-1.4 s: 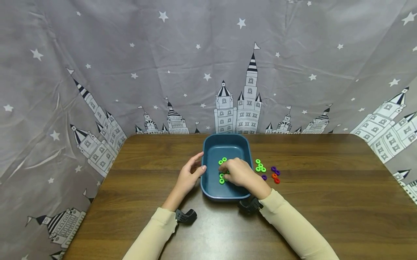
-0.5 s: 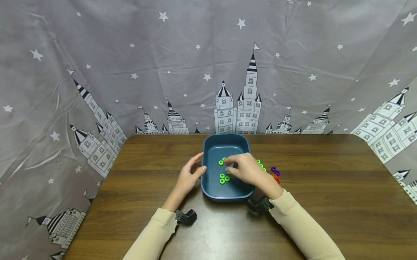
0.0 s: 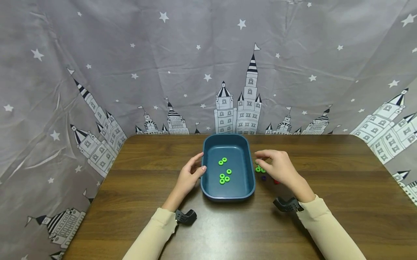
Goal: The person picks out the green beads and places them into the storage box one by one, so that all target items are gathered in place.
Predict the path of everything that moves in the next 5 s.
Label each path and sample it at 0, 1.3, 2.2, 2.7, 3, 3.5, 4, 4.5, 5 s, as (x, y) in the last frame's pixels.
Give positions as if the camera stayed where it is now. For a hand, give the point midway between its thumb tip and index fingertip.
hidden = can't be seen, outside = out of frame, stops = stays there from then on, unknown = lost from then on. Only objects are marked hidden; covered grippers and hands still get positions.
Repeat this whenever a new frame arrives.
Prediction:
green ring bead: (263, 170) (263, 170) (263, 169) (264, 168) (265, 166) (265, 164) (261, 157) (248, 154) (233, 156)
right hand: (247, 158) (254, 168) (255, 170) (256, 168) (257, 166) (256, 164) (253, 158) (240, 154) (224, 156)

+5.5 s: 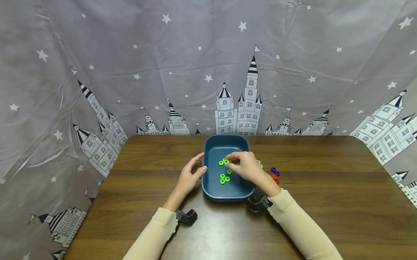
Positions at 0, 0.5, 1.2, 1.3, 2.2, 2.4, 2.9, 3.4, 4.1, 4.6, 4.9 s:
green ring bead: (226, 162) (226, 170) (227, 173) stops
right hand: (218, 162) (217, 170) (218, 173) (218, 173) (219, 171) (219, 170) (241, 152) (254, 155) (253, 164) stops

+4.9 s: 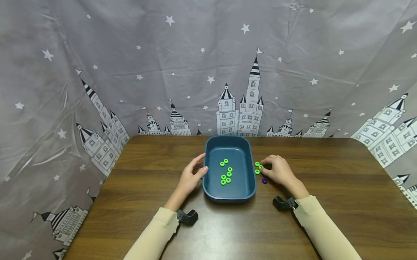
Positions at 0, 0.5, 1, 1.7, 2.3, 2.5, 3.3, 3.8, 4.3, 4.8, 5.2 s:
green ring bead: (261, 167) (261, 167) (262, 165) (253, 155) (235, 158) (231, 163) (231, 172) (232, 176) stops
right hand: (253, 166) (253, 166) (253, 165) (245, 155) (227, 158) (223, 162) (222, 173) (223, 176) (224, 177) (222, 170) (235, 156)

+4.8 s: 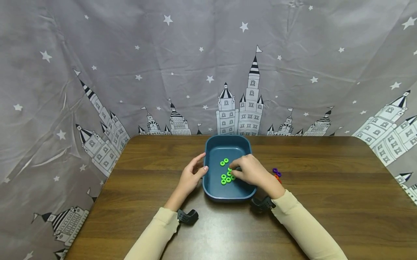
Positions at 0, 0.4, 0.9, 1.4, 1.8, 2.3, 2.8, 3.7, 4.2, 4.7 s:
green ring bead: (257, 163) (257, 163) (257, 163) (257, 163) (257, 163) (257, 163) (257, 163) (258, 162) (259, 156) (251, 153)
right hand: (222, 170) (235, 155) (252, 152) (253, 153) (251, 158) (249, 162) (249, 163) (250, 162) (250, 156) (242, 153)

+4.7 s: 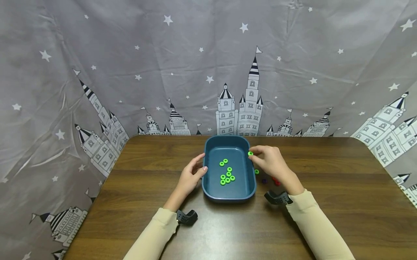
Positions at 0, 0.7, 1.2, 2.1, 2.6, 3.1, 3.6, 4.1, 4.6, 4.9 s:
green ring bead: (250, 154) (232, 160) (220, 169) (216, 179) (217, 182) stops
right hand: (241, 153) (223, 160) (211, 169) (207, 179) (208, 177) (210, 168) (240, 154) (251, 160) (250, 166) (249, 168)

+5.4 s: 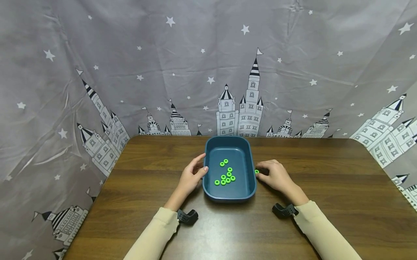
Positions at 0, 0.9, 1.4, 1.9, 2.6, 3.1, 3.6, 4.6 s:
green ring bead: (257, 171) (257, 172) (257, 171) (258, 169) (251, 153) (232, 149) (219, 151) (214, 166)
right hand: (248, 170) (247, 171) (248, 171) (249, 169) (241, 153) (223, 149) (210, 151) (205, 167)

